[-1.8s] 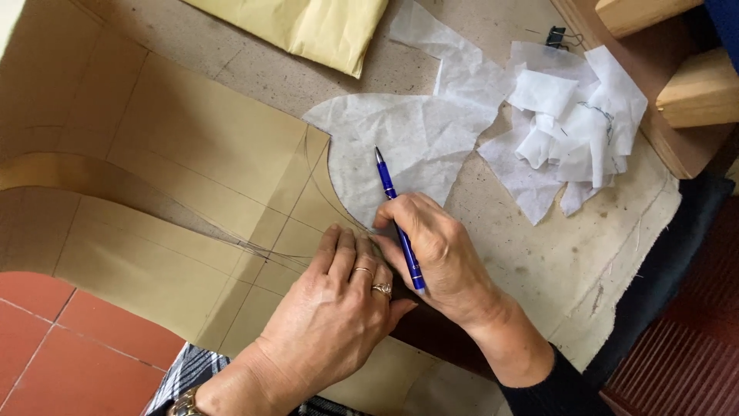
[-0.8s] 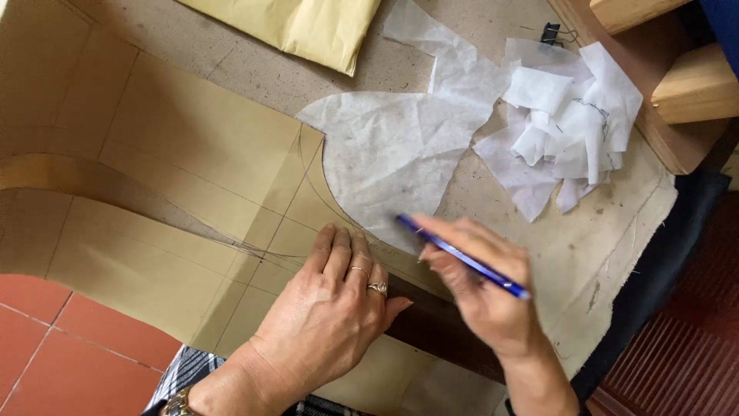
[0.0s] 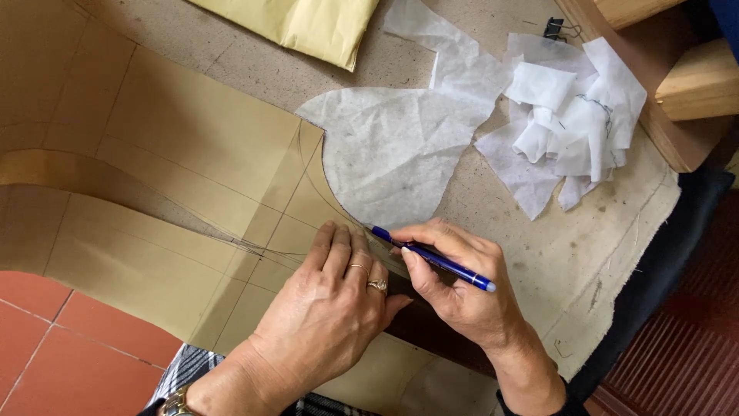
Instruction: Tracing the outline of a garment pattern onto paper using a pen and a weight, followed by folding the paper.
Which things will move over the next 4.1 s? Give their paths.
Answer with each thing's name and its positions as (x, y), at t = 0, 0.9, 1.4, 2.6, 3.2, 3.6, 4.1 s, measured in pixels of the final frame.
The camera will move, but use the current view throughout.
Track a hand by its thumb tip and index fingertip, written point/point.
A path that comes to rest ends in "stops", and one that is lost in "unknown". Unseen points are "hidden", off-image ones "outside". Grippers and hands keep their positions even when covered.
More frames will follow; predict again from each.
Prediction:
blue pen: (430, 257) (430, 257) (437, 260) (437, 259) (438, 260) (449, 268) (447, 267)
right hand: (405, 251)/(393, 235) (407, 250)/(395, 237) (413, 250)/(400, 240) (412, 248)/(399, 241) (413, 248)/(400, 241) (423, 257)/(409, 251) (421, 257)/(409, 249)

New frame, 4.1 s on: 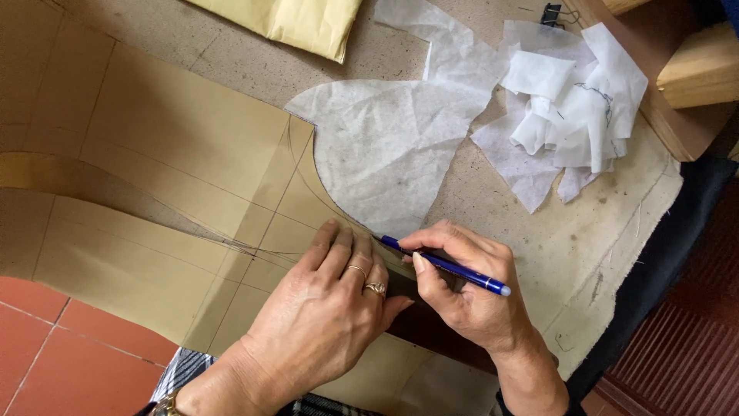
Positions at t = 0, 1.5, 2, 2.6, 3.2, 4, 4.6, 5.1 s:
left hand: (416, 305)/(376, 246) (417, 303)/(373, 254) (417, 303)/(374, 254) (415, 305)/(371, 257) (416, 308)/(376, 260) (404, 302)/(376, 248) (411, 295)/(364, 274) (344, 222)/(347, 231)
right hand: (415, 254)/(404, 247) (419, 249)/(406, 245) (417, 248)/(406, 244) (424, 258)/(411, 252) (421, 254)/(409, 249) (420, 273)/(397, 263) (425, 272)/(389, 245) (422, 275)/(384, 242)

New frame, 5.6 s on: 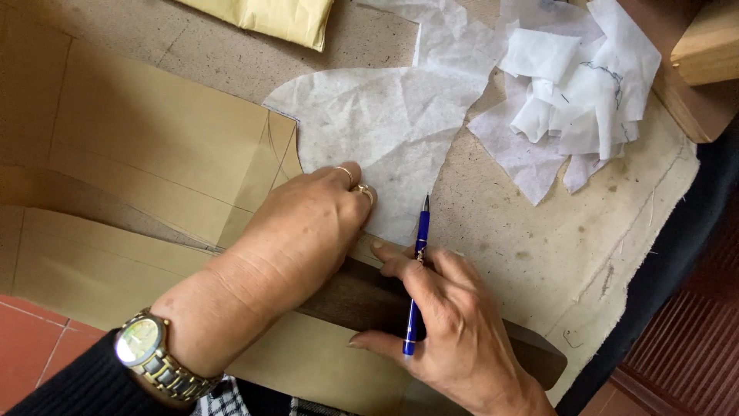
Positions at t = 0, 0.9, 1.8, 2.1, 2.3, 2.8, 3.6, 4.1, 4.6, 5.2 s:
blue pen: (417, 275) (419, 274) (421, 277) (460, 284) (481, 286) (448, 278) stops
left hand: (343, 221)/(348, 222) (407, 313)/(374, 251) (404, 313)/(377, 254) (400, 313)/(373, 262) (405, 312)/(368, 268) (399, 310)/(376, 263) (401, 313)/(375, 264) (407, 317)/(378, 264) (415, 319)/(379, 257) (415, 319)/(383, 256)
right hand: (346, 340)/(383, 269) (381, 316)/(378, 245) (356, 328)/(379, 249) (427, 303)/(410, 273) (485, 294)/(428, 252) (426, 278)/(406, 255) (423, 274)/(404, 254) stops

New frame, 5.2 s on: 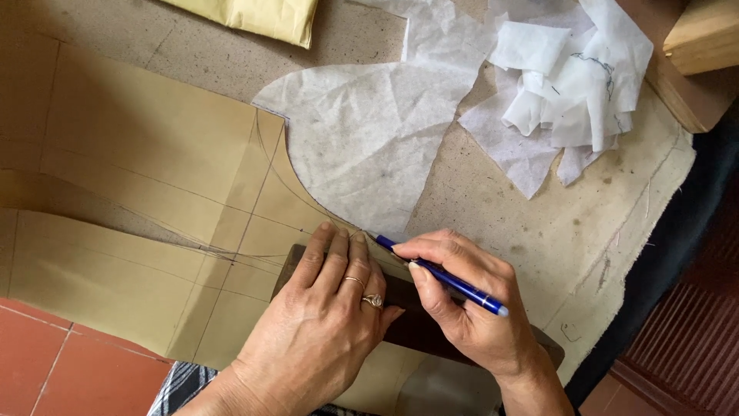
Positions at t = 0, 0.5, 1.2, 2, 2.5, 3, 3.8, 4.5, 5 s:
blue pen: (436, 273) (447, 275) (453, 275) (462, 277) (467, 278) (468, 278) (474, 277) stops
left hand: (407, 315)/(374, 253) (410, 312)/(374, 252) (419, 312)/(382, 242) (416, 310)/(383, 243) (415, 310)/(385, 244) (418, 309)/(385, 242) (420, 310)/(385, 247) (421, 311)/(387, 246) (423, 311)/(393, 250)
right hand: (417, 268)/(398, 253) (427, 267)/(408, 256) (432, 264)/(413, 257) (441, 267)/(422, 260) (445, 267)/(428, 261) (445, 267)/(428, 261) (451, 267)/(436, 263) (463, 268)/(447, 265) (458, 268)/(441, 264)

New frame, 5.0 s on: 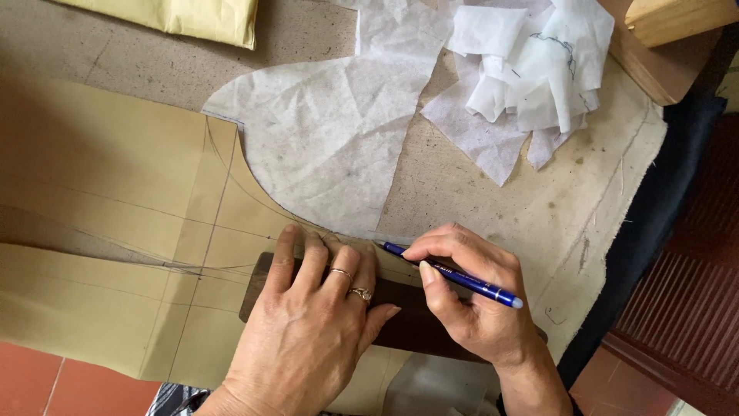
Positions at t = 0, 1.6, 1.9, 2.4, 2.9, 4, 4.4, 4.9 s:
blue pen: (448, 273) (498, 264) (497, 262) (470, 271) (460, 269) (468, 268) (476, 268) (476, 267)
right hand: (424, 264)/(410, 260) (482, 255)/(458, 238) (470, 257)/(456, 243) (444, 265)/(427, 258) (433, 261)/(418, 257) (443, 258)/(431, 259) (451, 259)/(437, 258) (451, 260)/(437, 260)

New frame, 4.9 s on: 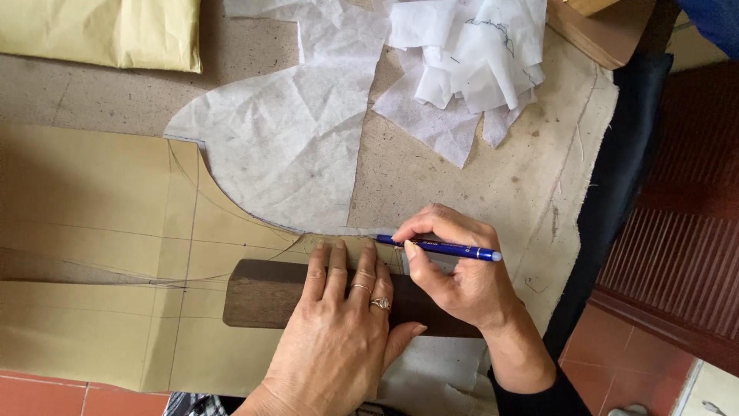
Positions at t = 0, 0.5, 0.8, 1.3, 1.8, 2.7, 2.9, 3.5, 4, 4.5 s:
blue pen: (434, 246) (435, 244) (433, 245) (443, 244) (441, 246) (448, 245) (456, 243) (456, 243) (460, 241) (467, 239)
left hand: (425, 327)/(380, 260) (424, 327)/(381, 260) (423, 327)/(381, 261) (425, 328)/(386, 261) (426, 328)/(388, 260) (428, 328)/(393, 255) (428, 330)/(394, 259) stops
right hand: (409, 242)/(399, 244) (410, 240)/(400, 242) (408, 240)/(398, 240) (418, 240)/(408, 241) (415, 241)/(406, 242) (423, 240)/(413, 241) (430, 239)/(420, 240) (432, 237)/(423, 239) (436, 237)/(427, 238) (441, 236)/(434, 238)

